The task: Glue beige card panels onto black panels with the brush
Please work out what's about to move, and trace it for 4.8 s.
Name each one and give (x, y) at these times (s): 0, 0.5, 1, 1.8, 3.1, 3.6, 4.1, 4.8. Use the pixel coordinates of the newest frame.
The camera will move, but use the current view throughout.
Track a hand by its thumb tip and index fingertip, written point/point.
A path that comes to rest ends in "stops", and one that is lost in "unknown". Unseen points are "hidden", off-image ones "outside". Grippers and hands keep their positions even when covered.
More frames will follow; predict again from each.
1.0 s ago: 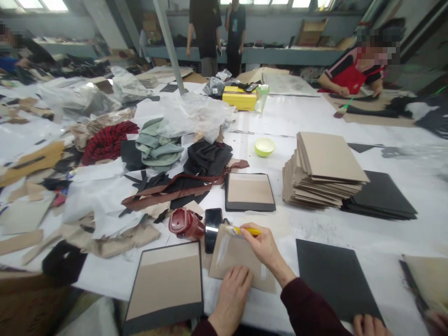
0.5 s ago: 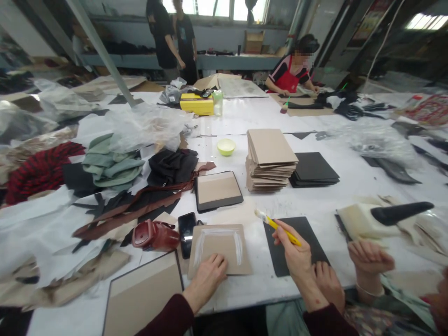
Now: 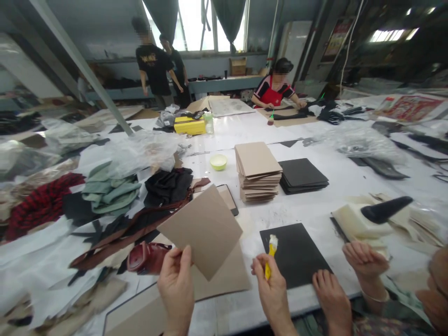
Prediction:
yellow-handled glue brush: (270, 256) (295, 249) (322, 238) (328, 236) (330, 237) (331, 236) (329, 236) (328, 238)
beige card panel: (202, 231) (239, 245) (278, 251) (290, 249) (292, 246) (293, 246) (294, 244) (297, 243)
left hand: (188, 249)/(184, 249) (214, 247)/(207, 242) (266, 255)/(262, 264) (269, 248)/(272, 257) (272, 246)/(274, 255) (273, 247)/(275, 255) (272, 248)/(274, 254) (273, 246)/(273, 245)
right hand: (257, 261)/(256, 260) (275, 259)/(277, 262) (319, 248)/(312, 245) (319, 242)/(318, 245) (323, 245)/(319, 245) (324, 246)/(319, 245) (321, 244)/(318, 245) (323, 247)/(319, 245)

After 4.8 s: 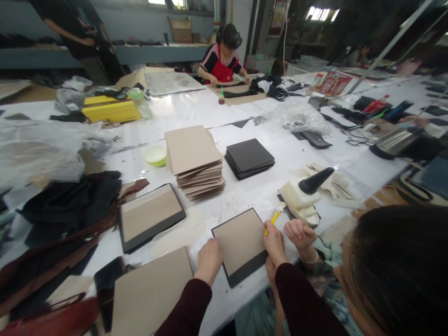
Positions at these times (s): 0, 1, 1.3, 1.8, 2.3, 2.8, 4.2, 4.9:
yellow-handled glue brush: (272, 221) (233, 226) (227, 228) (256, 214) (239, 209) (239, 208) (262, 203) (261, 203)
translucent white strip: (176, 236) (176, 236) (176, 236) (176, 236) (176, 236) (182, 228) (235, 223) (234, 224)
left hand: (219, 249)/(220, 246) (243, 255)/(241, 237) (243, 255)/(243, 238) (244, 255)/(242, 239) (178, 224)/(177, 224) (176, 221)/(180, 224) (218, 230)/(219, 235) (218, 227)/(218, 234)
right hand: (269, 231)/(265, 231) (232, 217)/(234, 226) (227, 218)/(230, 228) (251, 207)/(254, 216) (236, 207)/(239, 204) (234, 205)/(236, 201) (253, 211)/(253, 210) (253, 211)/(252, 210)

